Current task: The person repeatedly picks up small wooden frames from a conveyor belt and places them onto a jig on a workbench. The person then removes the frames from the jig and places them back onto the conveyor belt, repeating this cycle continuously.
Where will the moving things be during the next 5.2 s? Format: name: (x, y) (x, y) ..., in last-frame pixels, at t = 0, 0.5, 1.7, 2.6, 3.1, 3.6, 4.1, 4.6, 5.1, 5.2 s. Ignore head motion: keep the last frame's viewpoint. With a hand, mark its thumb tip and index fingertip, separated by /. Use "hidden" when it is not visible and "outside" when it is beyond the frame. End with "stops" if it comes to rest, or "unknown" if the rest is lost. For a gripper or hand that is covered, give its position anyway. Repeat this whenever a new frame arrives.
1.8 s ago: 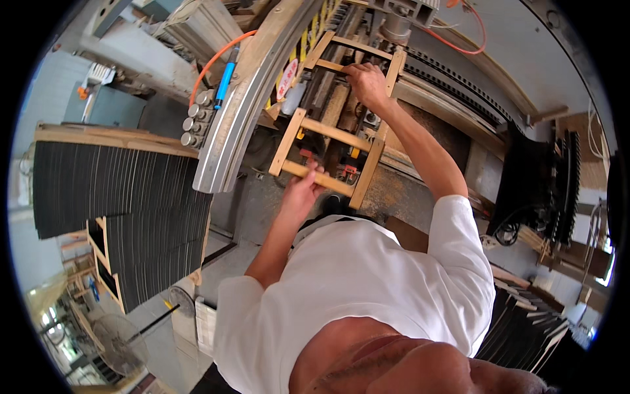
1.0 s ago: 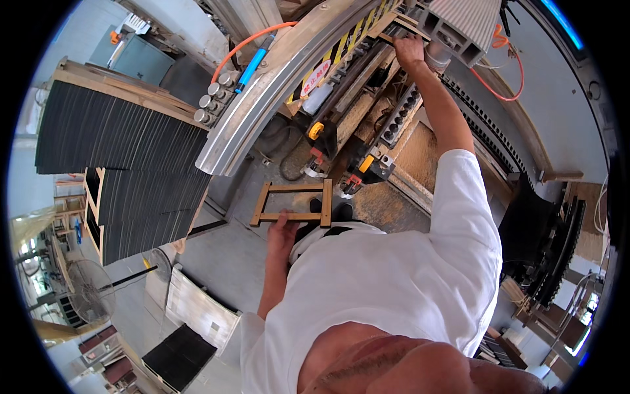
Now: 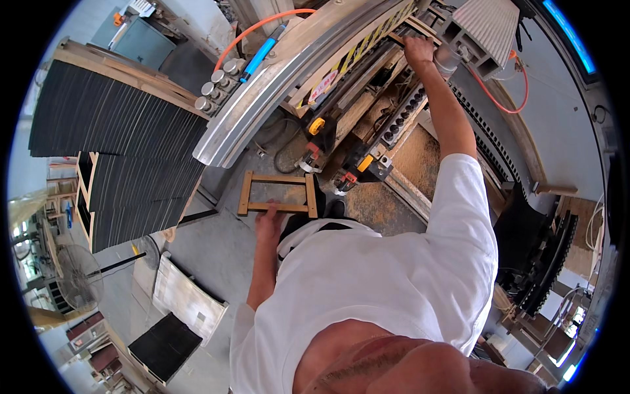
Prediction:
small wooden frame: (279, 194) (202, 211) (85, 173) stops
small wooden frame: (415, 33) (410, 29) (421, 47) (421, 47) (421, 47) (409, 61) (341, 165) (301, 193) (272, 192) (272, 193)
small wooden frame: hidden hidden hidden outside (494, 379) (484, 217) (394, 75) (406, 49) (415, 33) (417, 34)
left hand: (273, 204)/(273, 199) (200, 238)/(194, 227) (72, 186)/(69, 180) (360, 123)/(363, 121) (406, 45)/(400, 53) (400, 59)/(400, 64) (319, 171)/(326, 166) (287, 205)/(291, 199) (263, 203)/(265, 198) (264, 203)/(265, 199)
right hand: (411, 45)/(407, 42) (396, 39)/(396, 31) (324, 239)/(327, 231) outside outside (457, 258)/(466, 254) (386, 93)/(387, 85) (402, 63)/(399, 56) (410, 47)/(405, 42) (410, 47)/(406, 42)

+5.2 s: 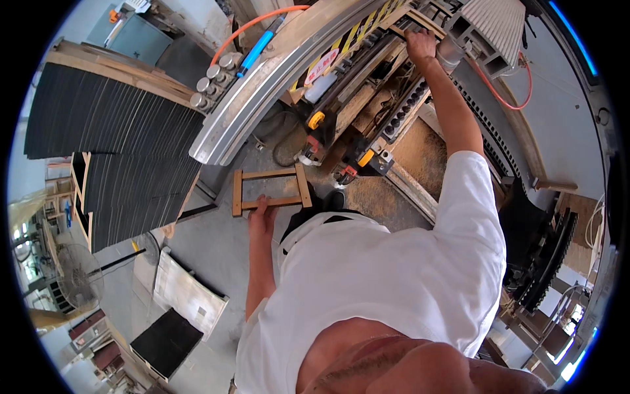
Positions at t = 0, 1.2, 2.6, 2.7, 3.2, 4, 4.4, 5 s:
small wooden frame: (271, 189) (137, 231) (77, 166) (79, 164) (75, 171) stops
small wooden frame: (418, 27) (417, 28) (419, 32) (419, 32) (419, 32) (419, 32) (417, 39) (356, 141)
small wooden frame: hidden hidden hidden hidden hidden outside (494, 301) (404, 77)
left hand: (262, 200)/(264, 195) (134, 255)/(130, 247) (94, 161)/(84, 148) (94, 159)/(84, 146) (138, 173)/(136, 156) (408, 47)/(405, 55) (404, 28)/(404, 34) (339, 146)/(347, 141)
right hand: (412, 40)/(407, 34) (399, 24)/(400, 19) (359, 234)/(361, 227) (365, 240)/(367, 234) (426, 381)/(439, 386) outside (454, 338)/(465, 333) (392, 91)/(392, 83)

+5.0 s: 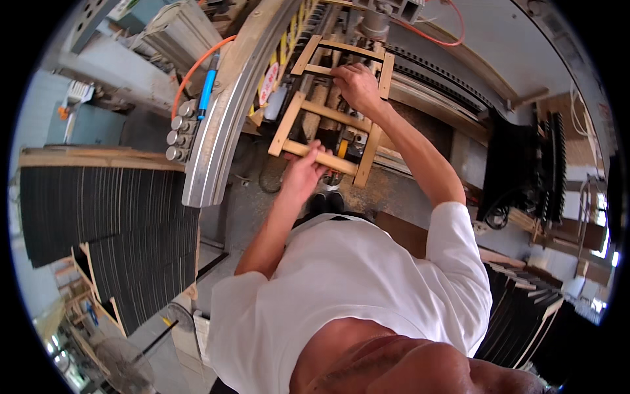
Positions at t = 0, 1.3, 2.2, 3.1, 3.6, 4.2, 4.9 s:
small wooden frame: (326, 138) (269, 221) (218, 269) (82, 249) (82, 269) stops
small wooden frame: (345, 64) (337, 16) stops
left hand: (313, 150)/(319, 143) (262, 229)/(264, 226) (223, 286)/(220, 280) (75, 264)/(84, 267) (86, 306)/(89, 282) (133, 299)/(129, 270) (319, 92)/(320, 90)
right hand: (339, 81)/(336, 74) (335, 27)/(329, 24) (334, 23)/(329, 17) (327, 200)/(326, 191) (323, 217)/(322, 210) (416, 263)/(425, 251) (534, 331)/(544, 323)

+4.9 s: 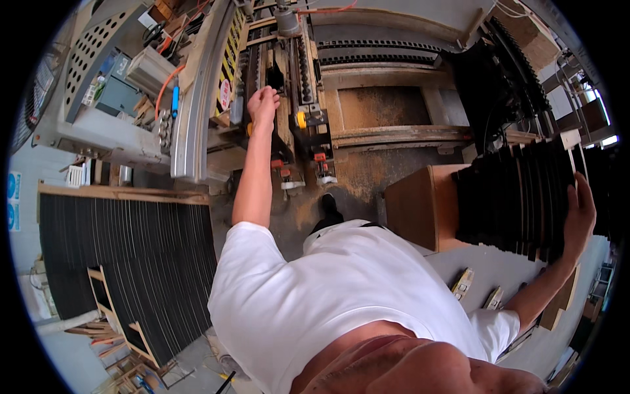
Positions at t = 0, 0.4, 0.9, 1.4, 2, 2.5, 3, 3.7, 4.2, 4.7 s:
small wooden frame: (264, 32) (264, 32) (275, 53) (284, 143) (273, 194) (275, 205) (263, 214) (137, 338) (105, 284) (99, 293)
small wooden frame: (577, 167) (548, 108) (355, 53) (270, 56) (262, 30) stops
left hand: (268, 87)/(270, 88) (262, 46)/(268, 53) (274, 58)/(279, 58) (287, 168)/(286, 162) (278, 208)/(276, 206) (279, 214)/(277, 213) (264, 229)/(260, 228) (138, 364)/(137, 358) (98, 302)/(104, 307) (116, 288)/(109, 284)
right hand: (576, 187)/(580, 174) (539, 145)/(541, 124) (354, 69)/(349, 60) (266, 72)/(260, 69) (266, 45)/(261, 43) (265, 43)/(264, 43) (263, 43)/(259, 41) (248, 65)/(243, 60) (310, 175)/(306, 170) (331, 193)/(328, 187)

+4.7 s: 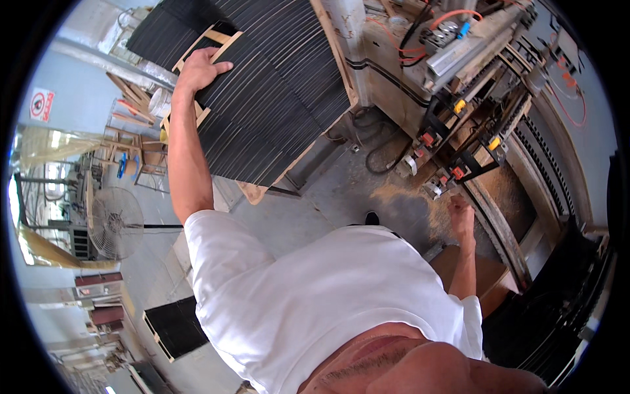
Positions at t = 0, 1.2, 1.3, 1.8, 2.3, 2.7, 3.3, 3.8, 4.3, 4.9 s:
small wooden frame: (514, 61) (514, 61) (514, 61) (517, 68) (497, 111) (464, 144) (402, 165) (409, 170) (396, 161) (200, 111)
small wooden frame: hidden hidden hidden (592, 237) (529, 106) (509, 76) (514, 60) (513, 59) (513, 59) (521, 65)
left hand: (231, 64)/(226, 56) (498, 98)/(496, 100) (504, 88)/(500, 91) (507, 60)/(502, 68) (482, 117)/(484, 115) (440, 155)/(441, 151) (387, 173)/(387, 172) (402, 178)/(399, 177) (386, 177)/(381, 173) (163, 134)/(173, 128)

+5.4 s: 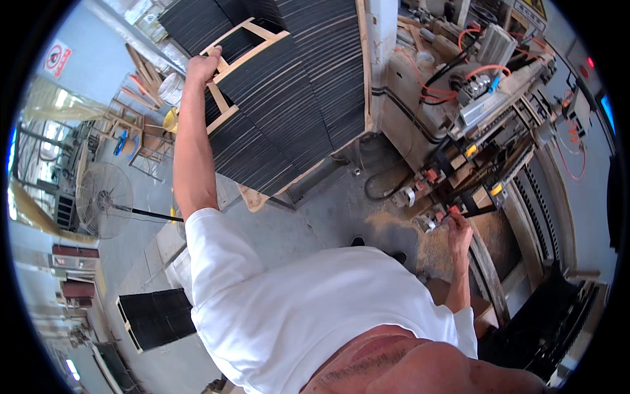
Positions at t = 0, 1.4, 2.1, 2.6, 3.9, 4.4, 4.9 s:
small wooden frame: (532, 116) (532, 116) (530, 127) (513, 147) (425, 194) (410, 198) (368, 158)
small wooden frame: hidden outside (580, 302) (548, 180) (526, 112) (526, 112) (535, 115)
left hand: (219, 47)/(214, 65) (501, 171)/(500, 169) (519, 110)/(510, 116) (497, 154)/(499, 154) (401, 202)/(400, 202) (390, 212)/(383, 208) (324, 192)/(315, 180)
right hand: (453, 218)/(453, 215) outside (561, 323)/(569, 318) (541, 187)/(543, 185) (520, 119)/(518, 113) (522, 118)/(519, 114) (520, 105)/(522, 101)

